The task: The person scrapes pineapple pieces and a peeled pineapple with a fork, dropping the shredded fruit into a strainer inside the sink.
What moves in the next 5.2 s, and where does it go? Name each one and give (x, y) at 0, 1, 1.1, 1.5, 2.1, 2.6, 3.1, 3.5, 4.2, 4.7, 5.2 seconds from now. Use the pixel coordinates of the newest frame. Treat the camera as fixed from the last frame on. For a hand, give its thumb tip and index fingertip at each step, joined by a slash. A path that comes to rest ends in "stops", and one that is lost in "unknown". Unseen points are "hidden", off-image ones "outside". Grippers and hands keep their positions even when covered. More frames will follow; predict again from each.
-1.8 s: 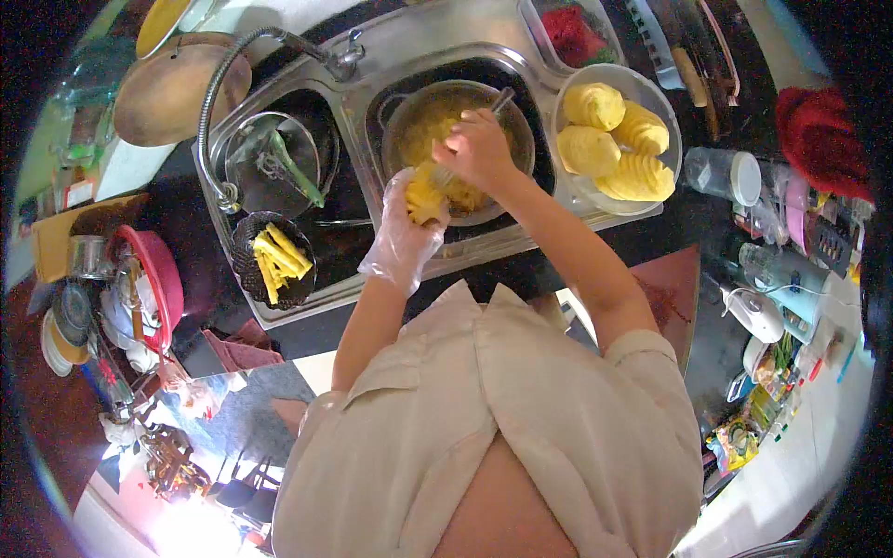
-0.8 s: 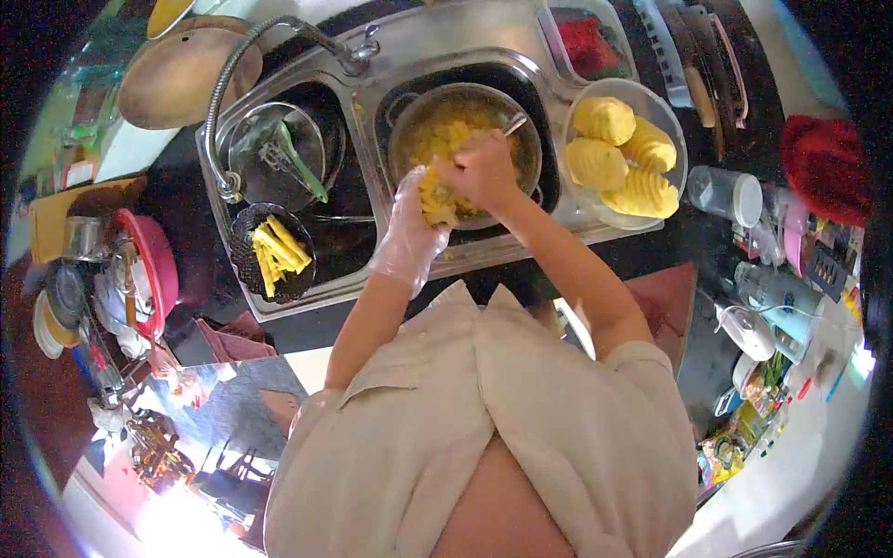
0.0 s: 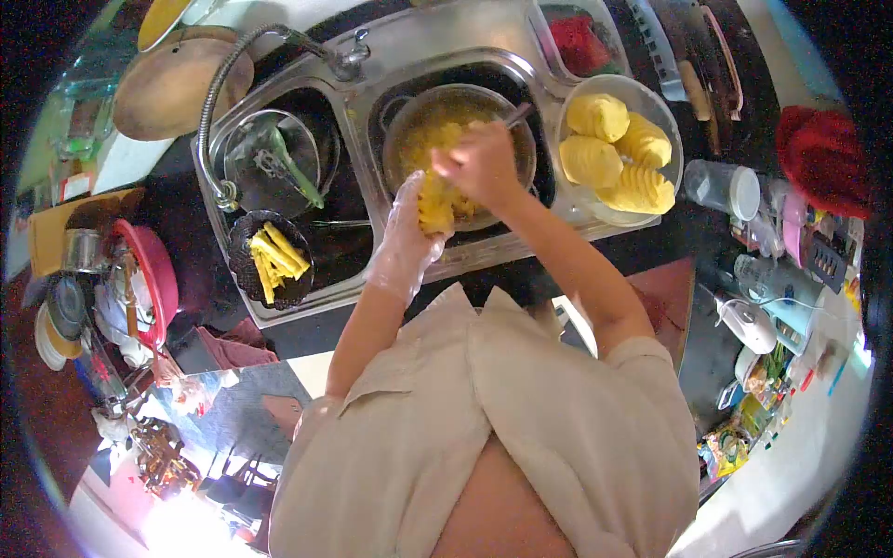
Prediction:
metal fork: (483, 144) (481, 148) (492, 144) (489, 139) (478, 142) (489, 140) (496, 135) (483, 176) (487, 182) (475, 151) (480, 151)
left hand: (420, 178)/(428, 181) (412, 169)/(432, 167) (417, 175)/(434, 174) (420, 189)/(431, 184) (410, 177)/(430, 178) (411, 184)/(424, 186) (416, 171)/(431, 168) (410, 169)/(439, 164) (414, 164)/(430, 159) (415, 179)/(425, 175) (417, 181)/(427, 180)
right hand: (438, 155)/(462, 161) (438, 166)/(464, 175) (451, 149)/(476, 158) (449, 149)/(474, 159) (435, 152)/(458, 158) (444, 165)/(472, 173) (459, 123)/(481, 138) (467, 171)/(468, 184) (460, 177)/(475, 188) (435, 162)/(459, 168) (438, 164)/(460, 167)

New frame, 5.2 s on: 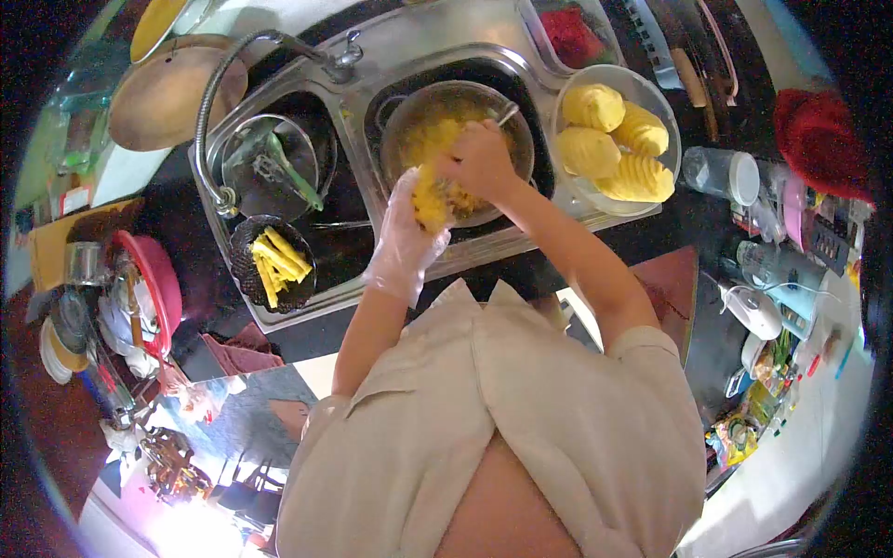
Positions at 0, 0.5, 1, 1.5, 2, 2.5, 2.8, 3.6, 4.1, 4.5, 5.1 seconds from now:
metal fork: (477, 146) (485, 137) (475, 141) (484, 158) (486, 192) (479, 191) (488, 181) (487, 154) (482, 129) (478, 140) (480, 133)
partly shredded pineapple piece: (431, 199) (430, 202) (429, 195) (414, 191) (430, 192) (439, 184) (443, 185) (426, 184) (428, 193) stops
left hand: (415, 179)/(426, 177) (423, 179)/(434, 179) (412, 165)/(432, 169) (399, 170)/(421, 171) (412, 167)/(426, 165) (425, 158)/(439, 157) (434, 163)/(446, 167) (431, 184)/(428, 169) (440, 212)/(434, 195) (447, 210)/(439, 189) (446, 219)/(445, 199)
right hand: (436, 162)/(458, 163) (440, 151)/(459, 155) (435, 145)/(452, 150) (457, 152)/(465, 149) (465, 188)/(466, 177) (463, 188)/(461, 176) (472, 181)/(469, 167) (457, 148)/(468, 154) (440, 143)/(457, 147) (436, 158)/(450, 163) (440, 148)/(454, 153)

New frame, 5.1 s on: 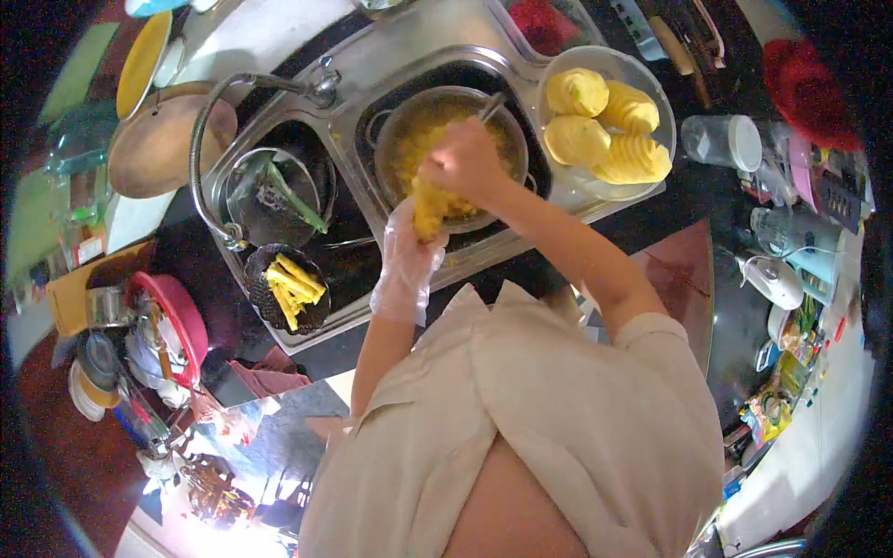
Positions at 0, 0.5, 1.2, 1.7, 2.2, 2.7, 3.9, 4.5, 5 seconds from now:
metal fork: (466, 137) (461, 146) (462, 200) (452, 198) (448, 198) (469, 182) (453, 214) (439, 213) (466, 195)
left hand: (444, 227)/(440, 207) (429, 208)/(430, 201) (411, 184)/(424, 182) (420, 198)/(425, 199) (418, 208)/(427, 210) (408, 203)/(422, 205) (430, 213)/(440, 212) (420, 216)/(422, 223) (424, 228)/(433, 233)
right hand: (429, 158)/(444, 161) (429, 142)/(449, 148) (447, 200)/(450, 196) (440, 197)/(448, 194) (440, 202)/(446, 201) (462, 182)/(464, 183) (444, 214)/(452, 217) (429, 213)/(438, 213) (452, 190)/(462, 190)

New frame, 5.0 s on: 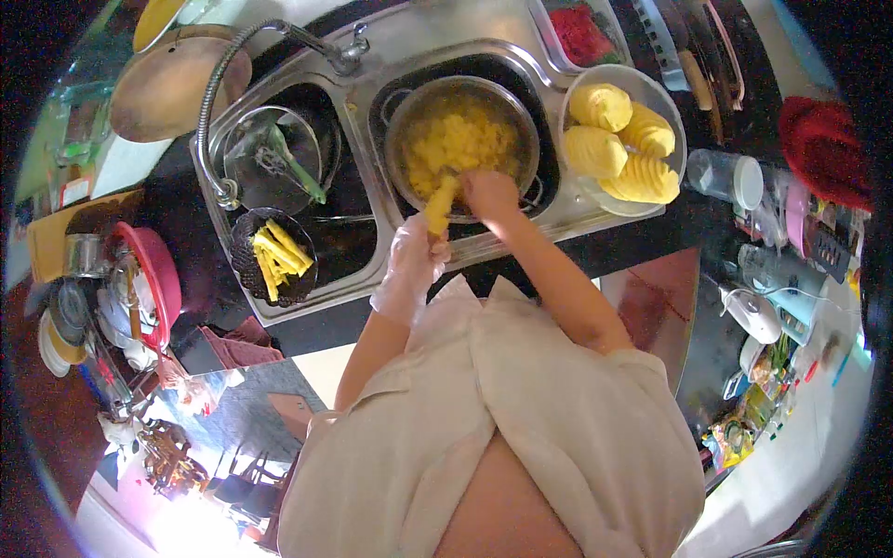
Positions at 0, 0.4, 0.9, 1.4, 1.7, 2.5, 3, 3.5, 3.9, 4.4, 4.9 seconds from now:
metal fork: (472, 187) (479, 175) (460, 204) (449, 204) (466, 176) (461, 206) (495, 190) (503, 200) (471, 202) (459, 185) (476, 146)
partly shredded pineapple piece: (441, 204) (435, 188) (444, 178) (438, 180) (441, 202) (412, 188) (419, 186) (427, 183) (460, 178) (441, 202) (442, 188)
left hand: (427, 213)/(434, 219) (417, 198)/(434, 199) (438, 193)/(452, 196) (426, 193)/(433, 204) (431, 203)/(442, 214) (432, 192)/(443, 192) (419, 188)/(411, 188) (425, 194)/(435, 174) (454, 195)/(461, 210) (444, 207)/(450, 217) (439, 204)/(450, 206)
right hand: (459, 179)/(467, 182) (476, 174)/(479, 177) (451, 209)/(454, 203) (439, 206)/(440, 199) (458, 176)/(464, 175) (452, 205)/(455, 204) (485, 190)/(488, 193) (490, 202)/(489, 203) (465, 202)/(466, 197) (448, 189)/(449, 181) (462, 146)/(465, 151)

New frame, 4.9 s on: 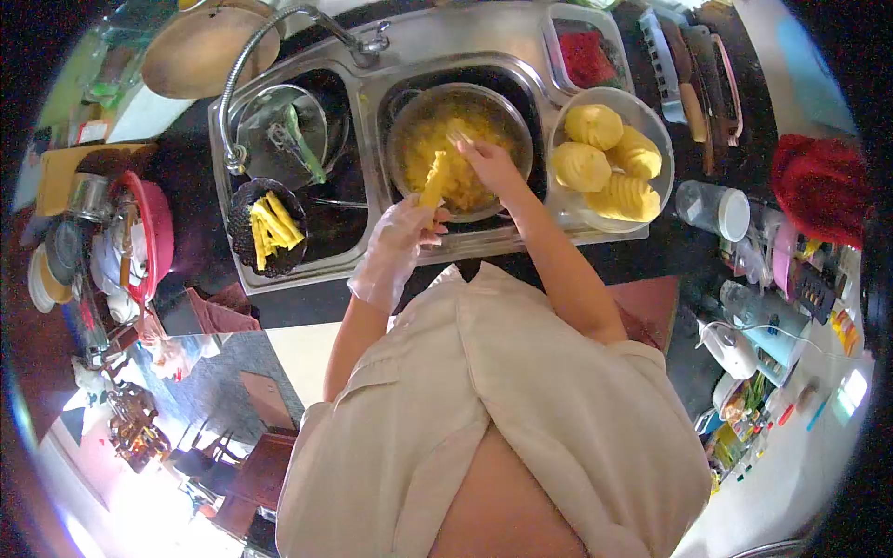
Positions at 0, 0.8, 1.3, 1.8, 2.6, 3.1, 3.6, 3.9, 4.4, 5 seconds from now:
metal fork: (473, 151) (461, 177) (470, 176) (461, 176) (462, 179) (448, 180) (476, 167) (477, 164) (462, 153) (464, 157)
partly shredded pineapple piece: (434, 183) (446, 189) (428, 189) (432, 196) (430, 195) (429, 198) (415, 189) (423, 204) (435, 199) (437, 191)
left hand: (429, 196)/(439, 201) (429, 227)/(432, 212) (423, 179)/(433, 188) (429, 184)/(435, 192) (427, 175)/(438, 183) (428, 184)/(429, 195) (419, 176)/(430, 184) (429, 180)/(438, 182) (438, 166)/(449, 183) (438, 166)/(446, 186)
right hand: (460, 149)/(462, 154) (453, 180)/(453, 175) (458, 175)/(463, 175) (447, 183)/(449, 178) (454, 184)/(457, 182) (443, 183)/(446, 180) (468, 164)/(473, 171) (469, 159)/(467, 163) (460, 156)/(461, 144) (455, 157)/(467, 159)

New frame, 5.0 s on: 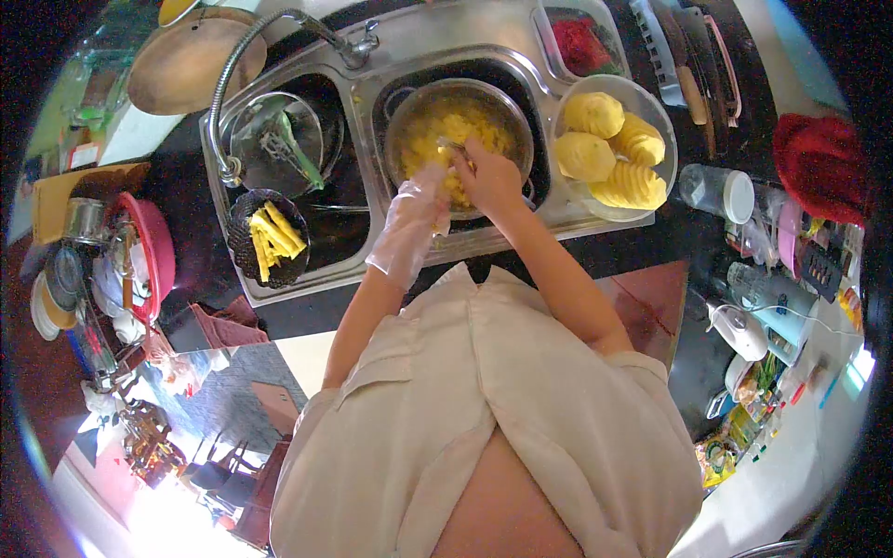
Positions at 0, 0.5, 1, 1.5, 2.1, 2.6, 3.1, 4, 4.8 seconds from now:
metal fork: (465, 153) (462, 163) (462, 161) (470, 161) (476, 165) (475, 171) (509, 155) (479, 147) (474, 151)
partly shredded pineapple piece: (440, 190) (446, 192) (452, 177) (458, 182) (451, 195) (449, 192) (436, 182) (443, 188) (455, 165)
left hand: (439, 164)/(447, 184) (450, 172)/(446, 189) (442, 203)/(441, 189) (448, 200)/(445, 192) (459, 190)/(459, 187) (451, 185)/(448, 193) (442, 167)/(451, 177) (454, 178)/(452, 184) (449, 193)/(460, 173)
right hand: (455, 154)/(467, 155) (450, 163)/(460, 162) (454, 170)/(462, 170) (464, 169)/(470, 169) (468, 165)/(474, 161) (462, 168)/(470, 168) (496, 153)/(494, 155) (473, 145)/(479, 154) (470, 146)/(477, 154)

